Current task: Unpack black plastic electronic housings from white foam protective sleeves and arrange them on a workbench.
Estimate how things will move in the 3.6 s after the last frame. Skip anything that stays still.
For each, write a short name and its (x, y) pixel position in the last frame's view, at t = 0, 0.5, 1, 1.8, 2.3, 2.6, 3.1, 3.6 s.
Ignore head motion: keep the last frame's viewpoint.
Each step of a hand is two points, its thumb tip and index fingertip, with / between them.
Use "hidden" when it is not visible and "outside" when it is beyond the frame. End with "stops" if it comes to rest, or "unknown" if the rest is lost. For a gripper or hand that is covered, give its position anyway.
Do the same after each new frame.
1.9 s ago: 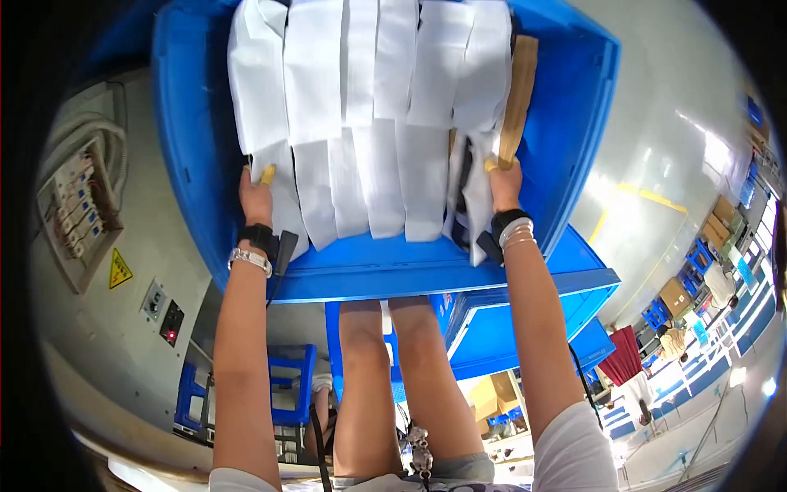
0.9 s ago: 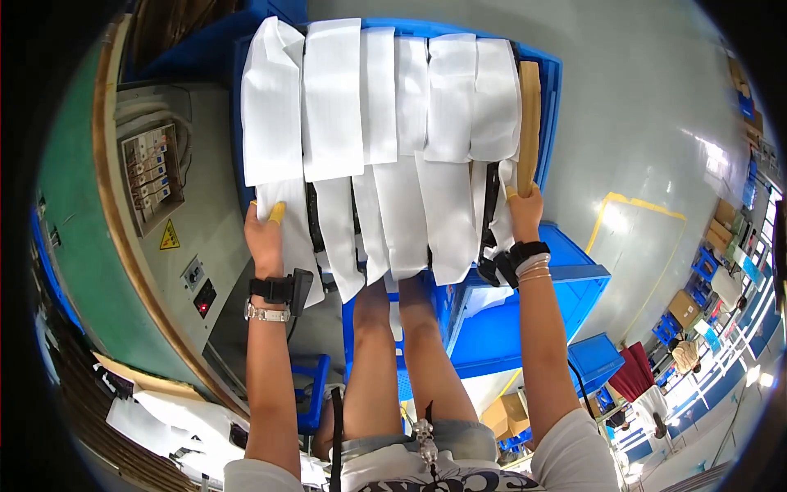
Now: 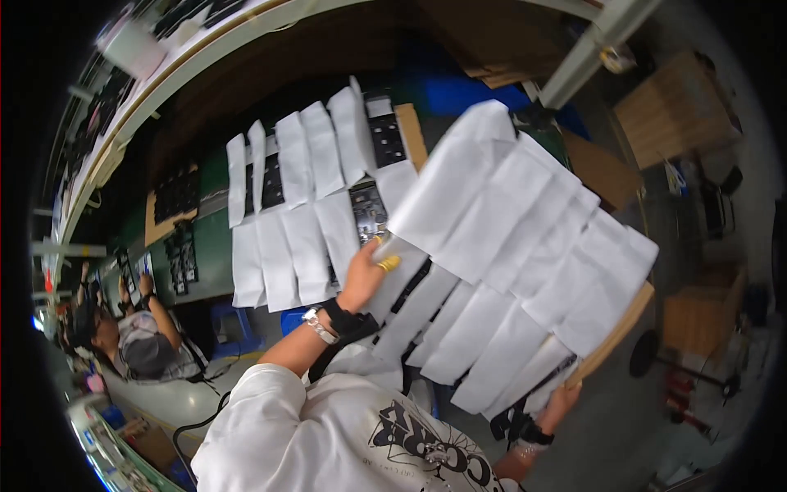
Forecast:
cardboard sheet loaded with foam-sleeved housings: (510, 271) (327, 186) (320, 185) (365, 174) hidden hidden hidden hidden
cardboard sheet loaded with foam-sleeved housings: hidden hidden hidden (494, 309) (472, 306) (460, 296) stops
left hand: (397, 258)/(389, 242) (235, 216)/(237, 205) (211, 207)/(202, 208) (441, 274)/(445, 274) (443, 257)/(440, 246) (432, 239)/(428, 227) (437, 251)/(433, 237) (438, 249)/(436, 237)
right hand: (559, 383)/(571, 369) (433, 202)/(444, 191) (428, 203)/(451, 197) (456, 365)/(452, 366) (447, 370)/(443, 369) (444, 353)/(434, 355) (458, 344)/(462, 357) (472, 344)/(471, 352)

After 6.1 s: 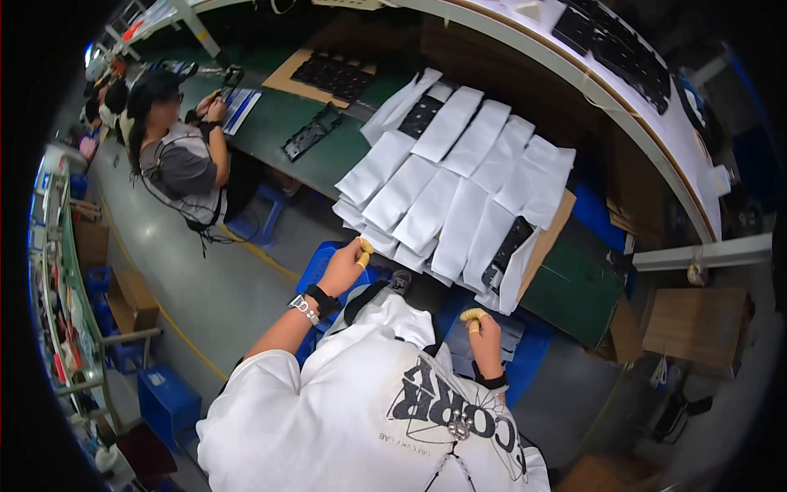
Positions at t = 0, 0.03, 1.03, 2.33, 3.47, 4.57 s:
black plastic housing: (421, 116) (421, 116) (421, 116) (421, 116) (436, 104) (381, 182)
white foam sleeve: (396, 106) (396, 106) (396, 106) (396, 106) (405, 103) (371, 123)
left hand: (366, 260)/(366, 252) (359, 258)/(359, 250) (308, 229)/(303, 221) (386, 142)/(382, 109) (386, 127)/(392, 123) (341, 147)/(348, 140)
right hand: (474, 321)/(465, 316) (470, 315)/(461, 310) (440, 295)/(431, 293) (414, 193)/(421, 176) (416, 115)/(441, 106) (387, 223)/(380, 176)

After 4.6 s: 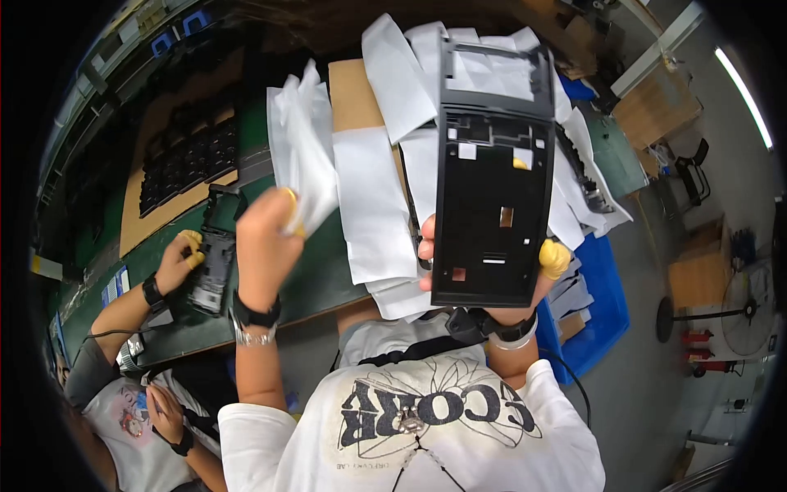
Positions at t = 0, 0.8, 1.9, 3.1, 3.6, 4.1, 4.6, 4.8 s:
black plastic housing: (492, 184) (504, 171) (215, 250) (105, 216) stops
white foam sleeve: (303, 148) (298, 228) (293, 219) stops
left hand: (291, 221)/(293, 199) (334, 304)/(314, 291) (203, 267)/(206, 255) (61, 258)/(58, 246) (85, 354)/(81, 345) (115, 418)/(111, 409) (105, 389)/(103, 380) (102, 367)/(101, 358)
right hand: (575, 237)/(459, 181) (558, 172)/(478, 136) (314, 322)/(292, 278) (321, 328)/(296, 296) (321, 327)/(295, 299) stops

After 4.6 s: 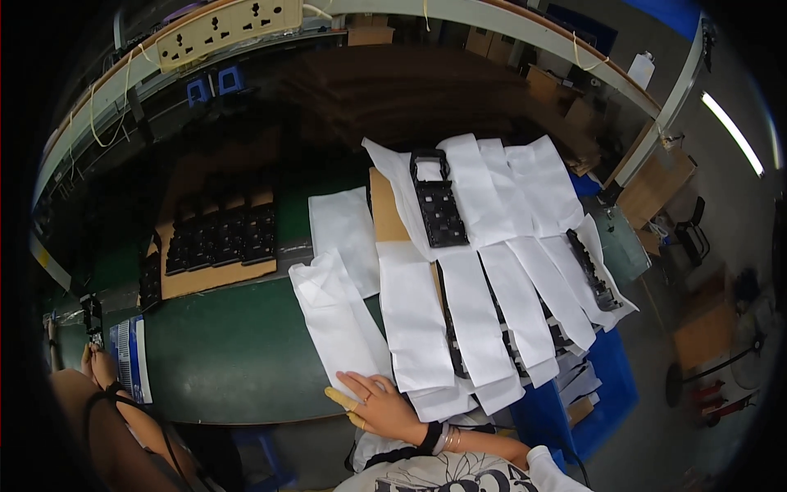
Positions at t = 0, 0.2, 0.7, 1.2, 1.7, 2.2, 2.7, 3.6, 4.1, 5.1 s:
white foam sleeve: (338, 322) (338, 322) (338, 322) (338, 322) (338, 322) (342, 323) (324, 320) (293, 344) (293, 344) hidden
white foam sleeve: (400, 194) (400, 194) (400, 194) (400, 194) (400, 194) (400, 194) (400, 194) (341, 286) (291, 334) (307, 324)
left hand: (95, 408)/(95, 399) (96, 387)/(97, 378) (115, 335)/(116, 330) (111, 349)/(113, 342) (128, 321)/(114, 307) (338, 380)/(314, 339) (302, 335)/(285, 285) (345, 372)/(364, 341) (330, 419)/(329, 394) (420, 243)/(416, 230)
right hand: (349, 408)/(327, 384) (349, 408)/(327, 383) (345, 404)/(325, 378) (341, 413)/(320, 388) (346, 416)/(330, 379) (350, 400)/(363, 352) (332, 408)/(317, 375) (336, 398)/(333, 363) (326, 427)/(318, 409) (340, 388)/(329, 359)

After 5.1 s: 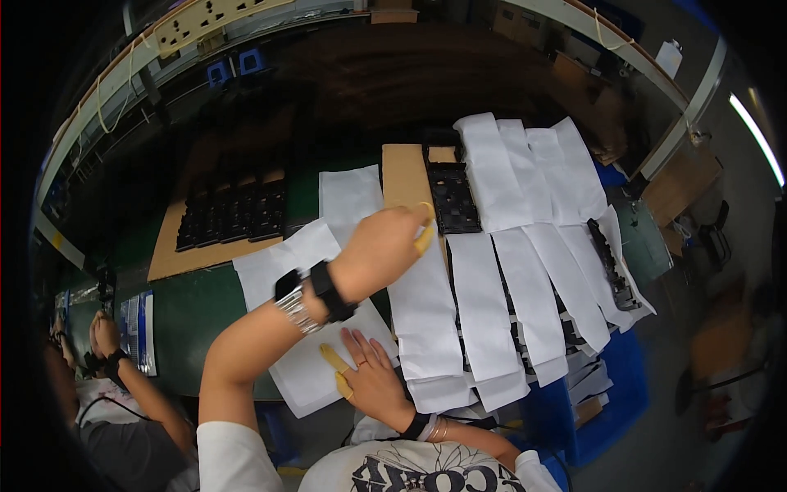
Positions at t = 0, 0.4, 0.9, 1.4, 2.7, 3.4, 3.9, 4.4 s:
black plastic housing: (451, 188) (441, 175) (407, 222) (271, 325) (223, 299) (191, 262) (171, 244) (166, 251)
white foam sleeve: (425, 307) (425, 307) (425, 307) (425, 307) (425, 307) (425, 307) (425, 307) (403, 306)
left hand: (425, 232)/(422, 218) (472, 212)/(440, 180) (363, 264)/(400, 200) (262, 383)/(341, 330) (218, 304)/(264, 265) (211, 279)/(207, 256) (195, 234)/(180, 220) (387, 295)/(419, 296)
right hand: (339, 377)/(328, 347) (339, 381)/(340, 362) (343, 379)/(336, 354) (353, 384)/(344, 360) (349, 377)/(337, 350) (350, 375)/(338, 348) (341, 379)/(333, 352) (336, 383)/(328, 351)

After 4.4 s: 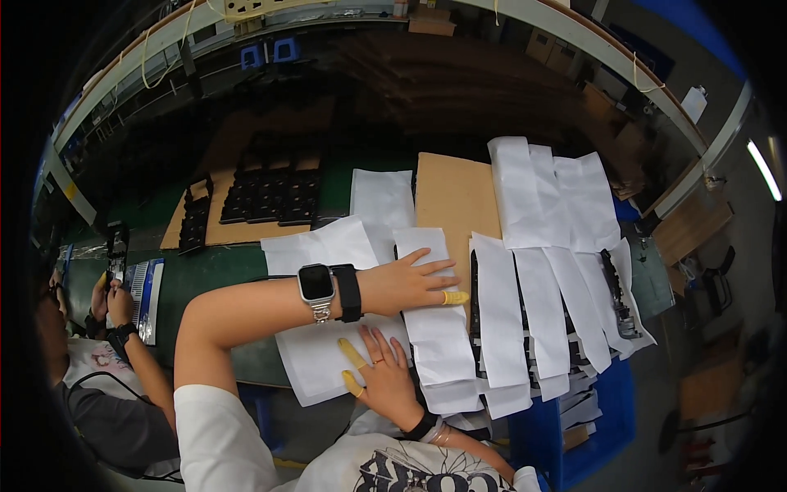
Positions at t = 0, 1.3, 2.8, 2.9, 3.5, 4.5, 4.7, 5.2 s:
black plastic housing: hidden (340, 290) (319, 309) (323, 308) (291, 251) (279, 236) (293, 237) (264, 213)
white foam sleeve: (434, 305) (320, 304) (330, 310) stops
left hand: (413, 295)/(445, 299) (354, 310)/(320, 302) (288, 357)/(327, 317) (284, 365)/(331, 327) (224, 256)/(317, 221) (251, 273)/(270, 237) (254, 268)/(277, 238) (245, 236)/(254, 213)
right hand: (348, 374)/(345, 341) (354, 387)/(359, 354) (362, 382)/(362, 358) (362, 383)/(362, 359) (367, 373)/(369, 357) (364, 375)/(367, 360) stops

